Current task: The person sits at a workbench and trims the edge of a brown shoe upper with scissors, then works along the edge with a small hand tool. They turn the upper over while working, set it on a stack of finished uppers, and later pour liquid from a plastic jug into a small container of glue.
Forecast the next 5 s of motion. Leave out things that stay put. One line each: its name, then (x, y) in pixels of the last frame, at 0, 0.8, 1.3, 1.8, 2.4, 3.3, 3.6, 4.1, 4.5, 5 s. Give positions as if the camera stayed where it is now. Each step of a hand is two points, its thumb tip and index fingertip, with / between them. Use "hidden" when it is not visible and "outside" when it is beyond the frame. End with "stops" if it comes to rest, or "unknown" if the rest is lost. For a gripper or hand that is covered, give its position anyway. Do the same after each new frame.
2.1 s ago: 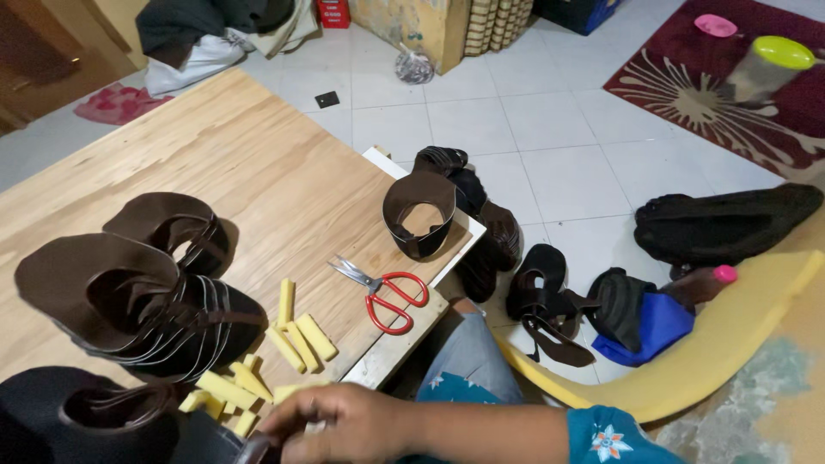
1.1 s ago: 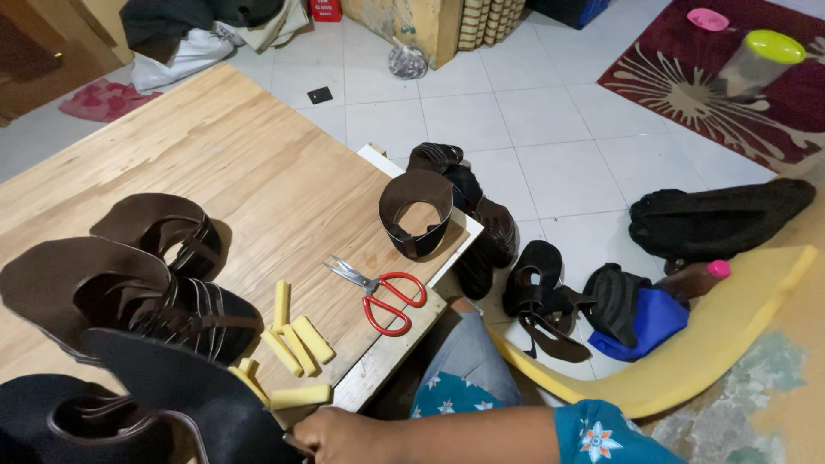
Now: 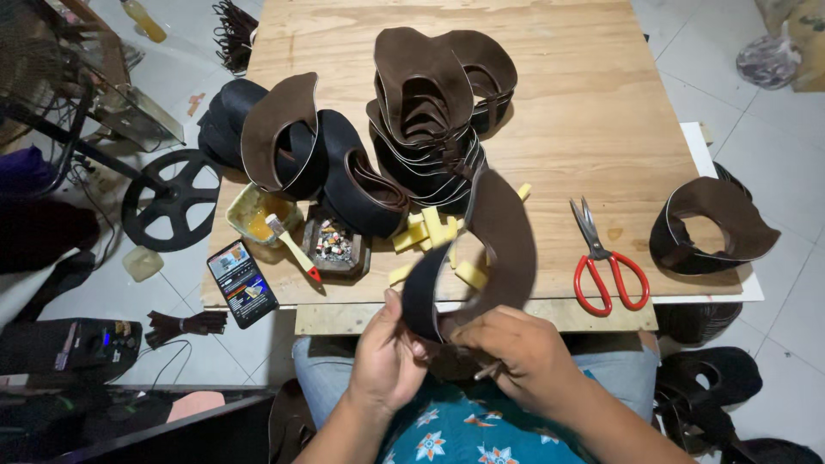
black and brown shoe upper: (477, 258) outside (467, 27) (495, 73) stops
black and brown shoe upper: (710, 227) (710, 227) (710, 227) (731, 228) (577, 218) (498, 242) (413, 251) (422, 250) (412, 250) (425, 242)
thin metal rod tool: (489, 371) (604, 76) (486, 74) (729, 234) (629, 330) (488, 363) (559, 274) (542, 275) stops
left hand: (389, 290)/(429, 285) (421, 303)/(407, 317) (426, 312)/(409, 325) (419, 305)/(404, 319) (484, 319)/(475, 284) (456, 329)/(435, 282) (422, 312)/(415, 288) (431, 310)/(427, 290) (429, 306)/(429, 296) (439, 319)/(419, 289)
right hand: (476, 359)/(459, 336) (549, 67)/(547, 55) (504, 112)/(485, 87) (676, 256)/(690, 241) (545, 301)/(551, 286) (487, 328)/(488, 312) (549, 240)/(544, 250) (507, 284)/(515, 271) (459, 339)/(461, 312) (511, 304)/(518, 283)

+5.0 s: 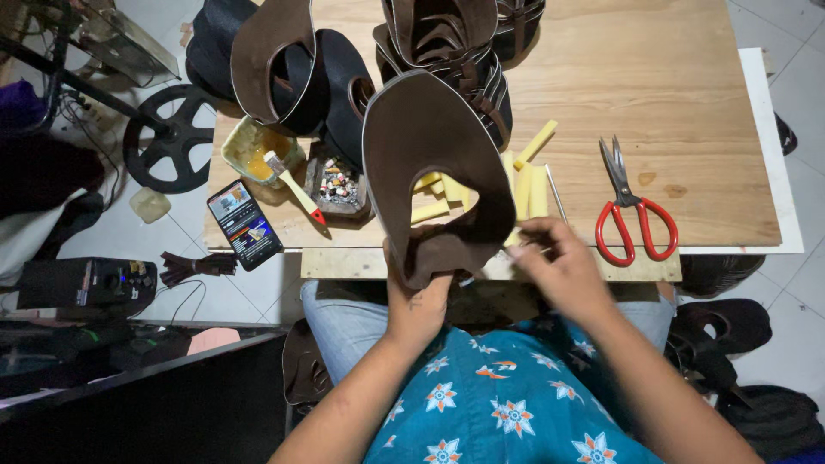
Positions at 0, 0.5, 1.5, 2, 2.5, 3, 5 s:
black and brown shoe upper: (436, 183) (340, 208) (417, 210) (400, 213) (378, 216) (382, 214) (453, 229)
red-handled scissors: (629, 208) (625, 203) (497, 302) (492, 301) (488, 299) (487, 300) (622, 204)
yellow foam strip: (538, 193) (538, 193) (538, 193) (538, 193) (538, 193) (538, 193) (512, 220)
left hand: (448, 263)/(429, 233) (432, 244)/(405, 221) (424, 191)/(383, 173) (423, 190)/(403, 176) (427, 195)/(416, 180) (428, 206)/(427, 191) (445, 257)/(440, 229)
right hand: (523, 250)/(531, 229) (615, 230)/(648, 213) (506, 322)/(483, 307) (490, 324)/(489, 318) (487, 325)/(486, 317) (485, 328)/(485, 315) (474, 241)/(475, 212)

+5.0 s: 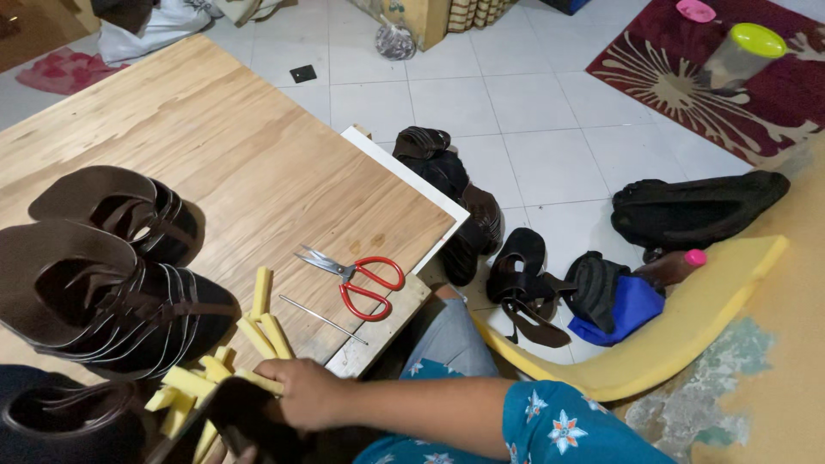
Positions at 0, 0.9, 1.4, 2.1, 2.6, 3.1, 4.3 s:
black and brown shoe upper: (239, 423) outside outside outside outside outside outside
yellow foam strip: (262, 382) (256, 442) (255, 432) (268, 411) (265, 423) (255, 450) outside
left hand: (268, 440)/(243, 422) (314, 435)/(275, 414) (285, 456)/(257, 443) outside (277, 461)/(265, 452) (285, 446)/(268, 427) outside/(233, 455)
right hand: (265, 414)/(250, 387) (280, 462)/(275, 437) (292, 440)/(281, 421) (299, 432)/(292, 391) (296, 398)/(287, 395) (290, 427)/(293, 417) (289, 439)/(294, 430)

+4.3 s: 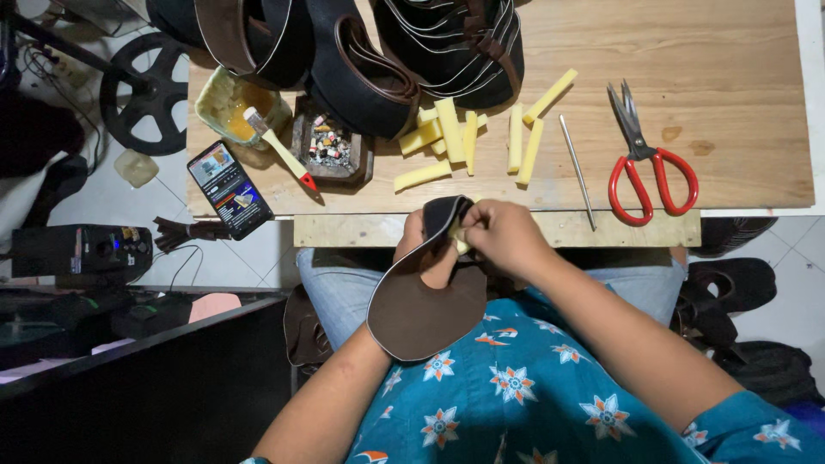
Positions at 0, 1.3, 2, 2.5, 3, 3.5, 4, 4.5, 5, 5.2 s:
black and brown shoe upper: (427, 284) (411, 258) (421, 261) (492, 254) (531, 259) (502, 257) (472, 268) (447, 247) (353, 271) (354, 277)
thin metal rod tool: (577, 173) (577, 173) (577, 173) (577, 173) (577, 173) (577, 173) (577, 173) (577, 173) (570, 151) (575, 155)
left hand: (461, 241)/(442, 210) (446, 230)/(437, 215) (430, 224)/(428, 219) (438, 206)/(442, 185) (461, 223)/(459, 214) (467, 241)/(464, 219) (460, 242)/(461, 237) (454, 240)/(456, 215) (442, 255)/(453, 236) (438, 262)/(449, 241)
right hand: (464, 234)/(469, 231) (452, 220)/(456, 212) (454, 228)/(454, 219) (481, 222)/(476, 197) (502, 260)/(488, 216) (478, 227)/(471, 212) (474, 237)/(484, 242) (470, 244)/(490, 249) (550, 173)/(567, 154) (566, 171)/(592, 160)

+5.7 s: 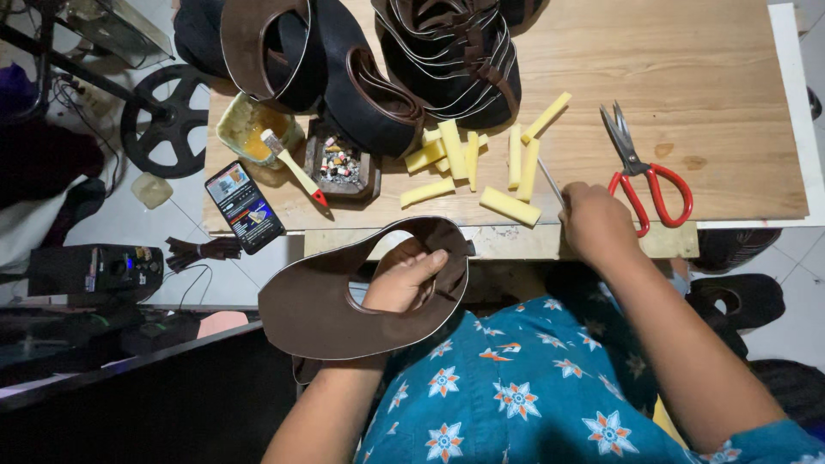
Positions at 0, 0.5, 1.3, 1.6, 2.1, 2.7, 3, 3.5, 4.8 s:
black and brown shoe upper: (367, 293) (369, 283) (374, 290) (378, 289) (380, 296) (380, 290) (391, 257) (375, 277) (400, 304)
thin metal rod tool: (557, 193) (573, 222) (555, 275) (537, 296) (530, 294) (551, 281) (571, 252) (568, 248) (496, 273)
left hand: (436, 257)/(437, 265) (444, 257)/(455, 252) (452, 264)/(450, 275) (455, 271)/(465, 259) (456, 280)/(468, 266) (466, 278)/(478, 268) (467, 272)/(477, 259) (459, 266)/(468, 252) (476, 310)/(465, 260)
right hand: (563, 213)/(572, 197) (572, 240)/(578, 225) (523, 281)/(519, 269) (505, 300)/(499, 282) (498, 295)/(494, 275) (515, 280)/(510, 267) (546, 249)/(540, 244) (551, 247)/(542, 237) (483, 285)/(489, 251)

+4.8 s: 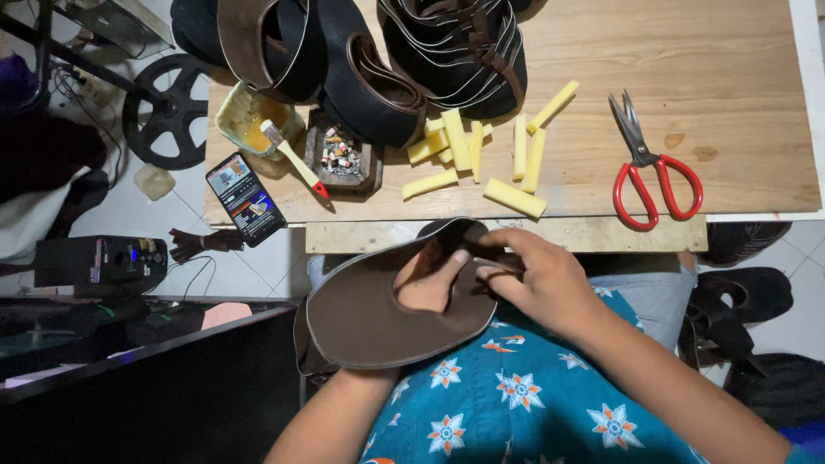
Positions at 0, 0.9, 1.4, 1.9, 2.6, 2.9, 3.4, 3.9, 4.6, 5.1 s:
black and brown shoe upper: (402, 296) (439, 307) (417, 248) (429, 261) (448, 261) (447, 265) (454, 289) (440, 313) (439, 301) (385, 274)
thin metal rod tool: (500, 266) (512, 241) (504, 240) (500, 251) (504, 250) (503, 250) (511, 265) (512, 255) (517, 243) (590, 256)
left hand: (480, 303)/(469, 252) (472, 269)/(474, 257) (466, 270)/(468, 249) (471, 267)/(471, 240) (469, 270)/(468, 241) (473, 270)/(470, 239) (486, 277)/(496, 259) (473, 273)/(489, 262) (468, 272)/(477, 269) (465, 271)/(480, 273)
right hand: (487, 278)/(493, 243) (491, 266)/(481, 263) (495, 260)/(495, 233) (499, 267)/(494, 246) (511, 263)/(506, 248) (500, 257)/(510, 244) (496, 273)/(501, 262) (490, 276)/(490, 258) (487, 269)/(501, 259) (570, 255)/(556, 241)

